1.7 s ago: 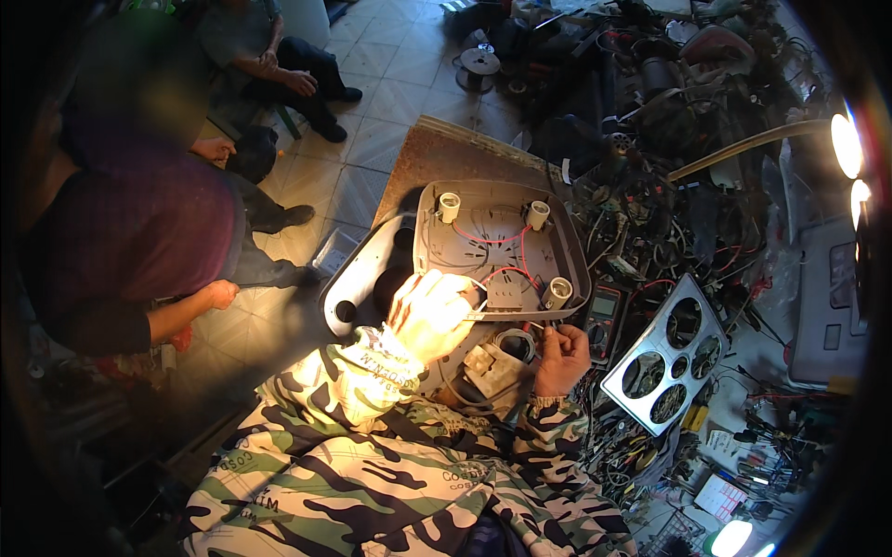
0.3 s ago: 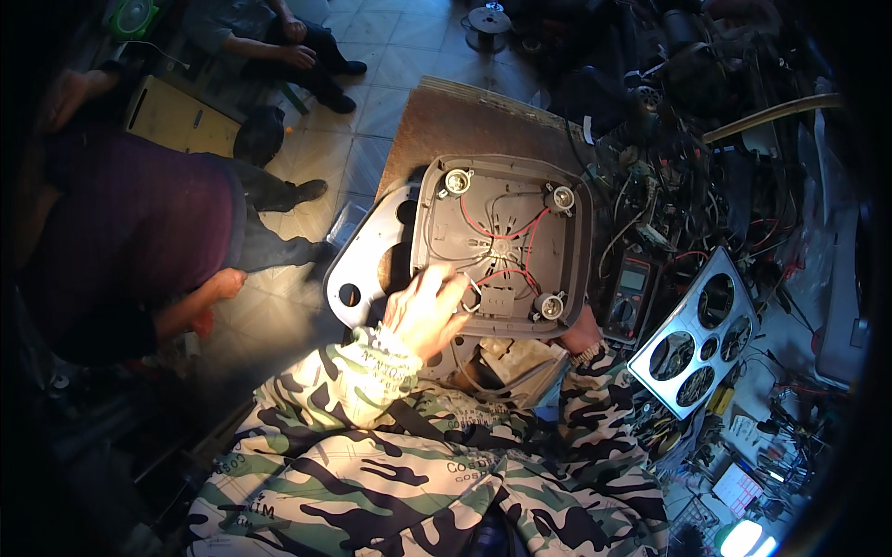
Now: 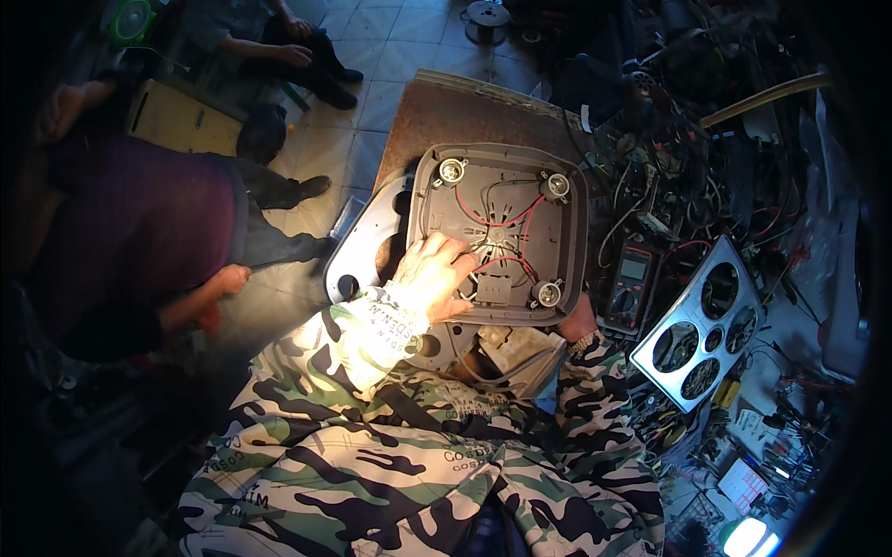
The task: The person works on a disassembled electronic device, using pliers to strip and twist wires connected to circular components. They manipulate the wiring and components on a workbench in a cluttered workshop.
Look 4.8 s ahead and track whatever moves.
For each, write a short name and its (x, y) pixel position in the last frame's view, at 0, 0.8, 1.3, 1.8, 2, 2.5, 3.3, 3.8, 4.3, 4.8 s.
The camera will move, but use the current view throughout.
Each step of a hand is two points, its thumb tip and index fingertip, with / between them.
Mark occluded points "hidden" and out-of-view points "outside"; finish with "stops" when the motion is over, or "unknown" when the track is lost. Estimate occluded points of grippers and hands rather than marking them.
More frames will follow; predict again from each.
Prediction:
grey square housing with four lamp sockets: (499, 234) (492, 233) (492, 232) (492, 232) (491, 231) (493, 234) (474, 240) (454, 247) (450, 238) (446, 237)
red and black socket wires: (507, 259) (510, 260) (511, 260) (512, 261) (518, 263) (518, 263) (518, 263) (518, 263) (493, 261) (486, 260)
left hand: (463, 299)/(473, 257) (457, 297)/(462, 272) (456, 295)/(460, 271) (460, 283)/(459, 267) (460, 258)/(466, 241) (416, 245)/(440, 234) (404, 261)/(416, 232) (404, 272)/(409, 253) (476, 293)/(475, 276) (481, 268)/(477, 266)
right hand: (539, 301)/(538, 286) (534, 297)/(530, 284) (539, 320)/(535, 306) (538, 319)/(535, 303) (539, 321)/(534, 304) (538, 311)/(535, 299) (555, 275)/(541, 272) (531, 272)/(528, 274) (566, 292)/(568, 282) (536, 302)/(543, 285)

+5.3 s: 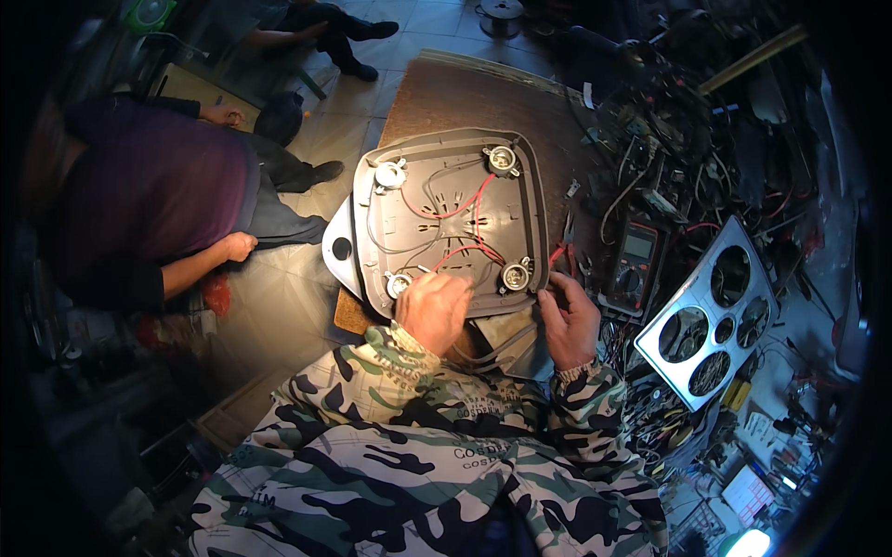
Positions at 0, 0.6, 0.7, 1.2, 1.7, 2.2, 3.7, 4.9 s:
left hand: (467, 293)/(468, 283) (469, 309)/(473, 297) (469, 310)/(470, 297) (462, 309)/(460, 297) (471, 317)/(462, 304) (471, 312)/(469, 291) (462, 278)/(462, 273) (465, 254)/(467, 243)
right hand: (540, 293)/(548, 273) (553, 296)/(556, 275) (548, 297)/(553, 276) (484, 303)/(475, 289) (486, 305)/(484, 289) (482, 303)/(483, 292) (570, 328)/(572, 321) (571, 324)/(575, 317)

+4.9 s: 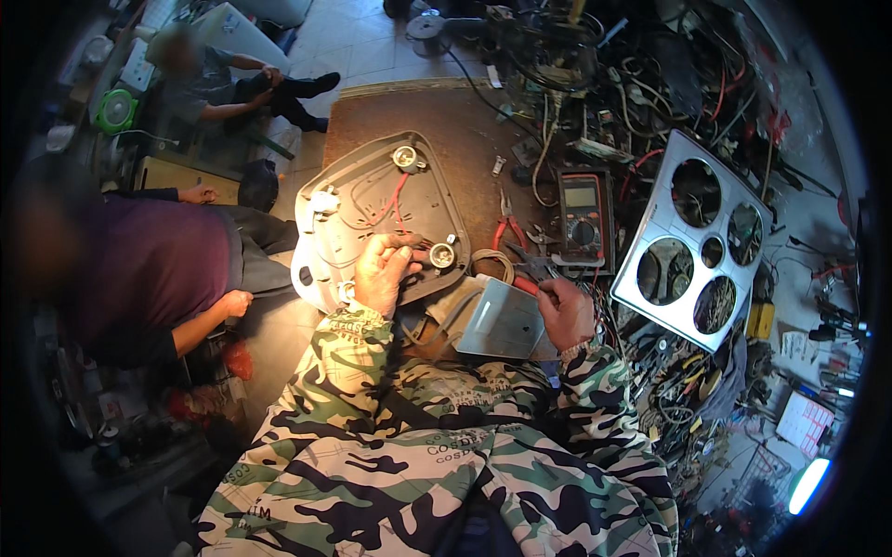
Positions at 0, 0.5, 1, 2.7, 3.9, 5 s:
metal wire-stripping pliers: (537, 267) (542, 250) (587, 246) (483, 245) (476, 258) (484, 256)
left hand: (405, 248)/(407, 239) (405, 240)/(406, 230) (410, 243)/(416, 235) (428, 245)/(433, 239) (433, 253)/(433, 252) (444, 251)/(453, 261)
right hand: (539, 294)/(543, 287) (545, 253)/(552, 244) (565, 284)/(567, 259) (510, 270)/(514, 224) (506, 277)/(511, 251) (505, 272)/(515, 254)

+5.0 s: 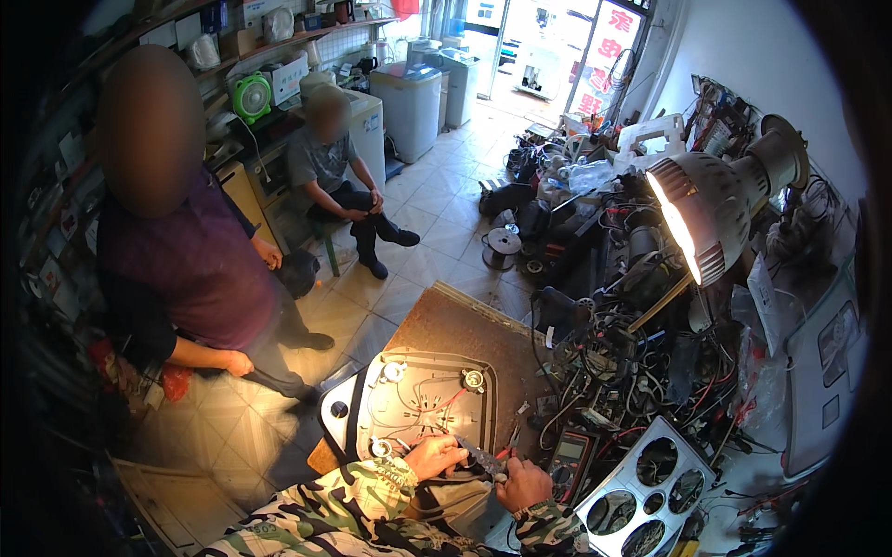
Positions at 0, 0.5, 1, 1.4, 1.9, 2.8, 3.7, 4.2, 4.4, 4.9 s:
metal wire-stripping pliers: (488, 464) (491, 465) (493, 466) (493, 469) (490, 470) (574, 371) hidden hidden hidden hidden
red and black socket wires: (449, 434) (449, 435) (452, 434) (451, 436) (450, 435) (443, 437) (450, 434) (456, 440) (460, 446) (465, 443)
right hand: (496, 479)/(509, 471) (493, 481)/(507, 475) (494, 483)/(508, 476) (495, 485)/(507, 477) (492, 484)/(506, 477) (565, 398)/(591, 368) (506, 457)/(523, 446) (458, 451)/(468, 441) (463, 450)/(469, 443) (467, 446)/(469, 445)

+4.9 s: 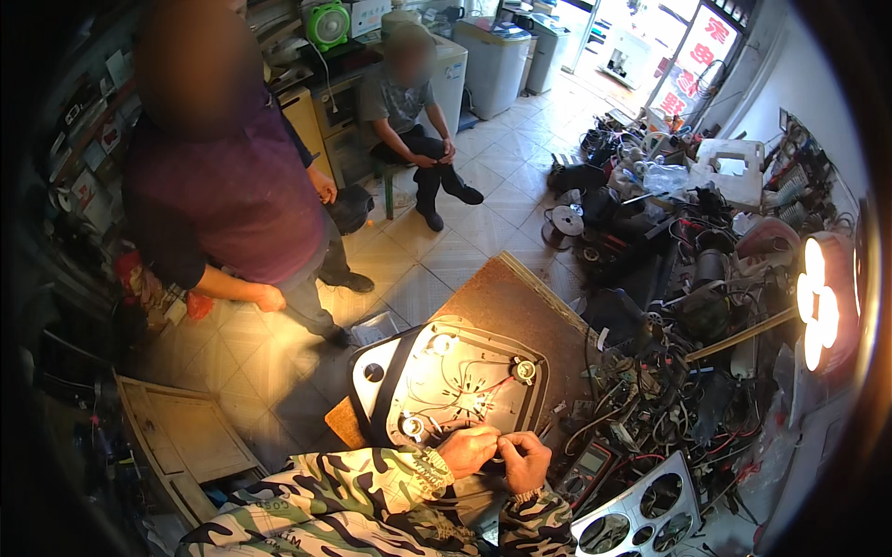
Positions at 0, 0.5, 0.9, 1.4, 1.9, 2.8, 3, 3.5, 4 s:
right hand: (500, 440)/(501, 439) (508, 437)/(507, 438) (510, 437)/(506, 442) (524, 428)/(517, 434) (560, 438)/(557, 447) (605, 423)/(580, 396) (491, 471)/(489, 480) outside (492, 477)/(498, 485)

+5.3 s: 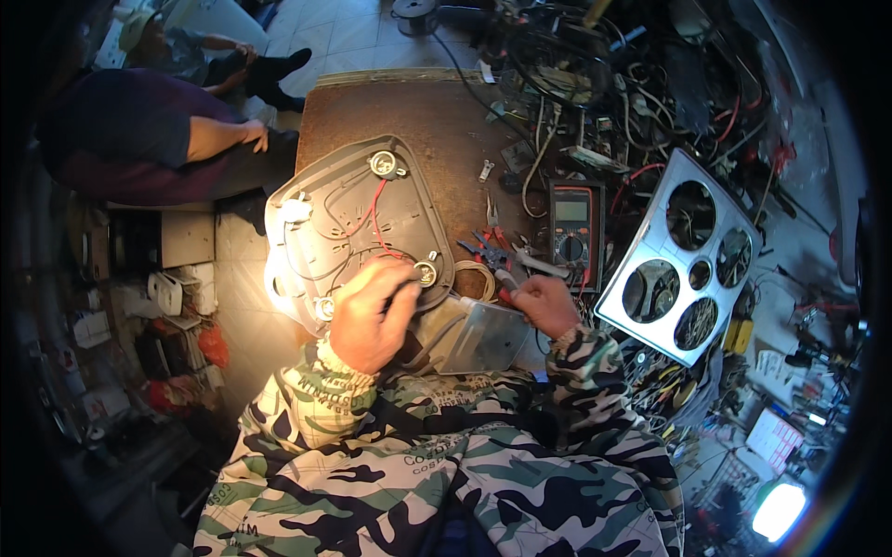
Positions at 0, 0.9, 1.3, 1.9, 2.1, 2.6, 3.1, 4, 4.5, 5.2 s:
metal wire-stripping pliers: (532, 265) (567, 421) (557, 459) (546, 411) (606, 328) (540, 311) (512, 320) (520, 315) (459, 344) (270, 333)
coil of cream-colored wire: (472, 281) (499, 264) (507, 258) (499, 305) (489, 318) (483, 329) (468, 352) (465, 337) (409, 371) (247, 350)
left hand: (412, 285)/(412, 271) (476, 256)/(480, 253) (490, 236)/(496, 224) (460, 294)/(460, 276) (453, 312)/(452, 290) (457, 338)/(448, 297) (457, 338)/(461, 306) (464, 334)/(459, 307) (399, 358)/(390, 337) (249, 338)/(242, 326)
right hand: (511, 295)/(518, 301) (547, 435)/(550, 443) (549, 481)/(556, 478) (527, 434)/(523, 408) (545, 358)/(559, 336) (505, 327)/(533, 304) (487, 334)/(505, 322) (490, 338)/(509, 322) (431, 353)/(443, 322) (263, 349)/(266, 324)

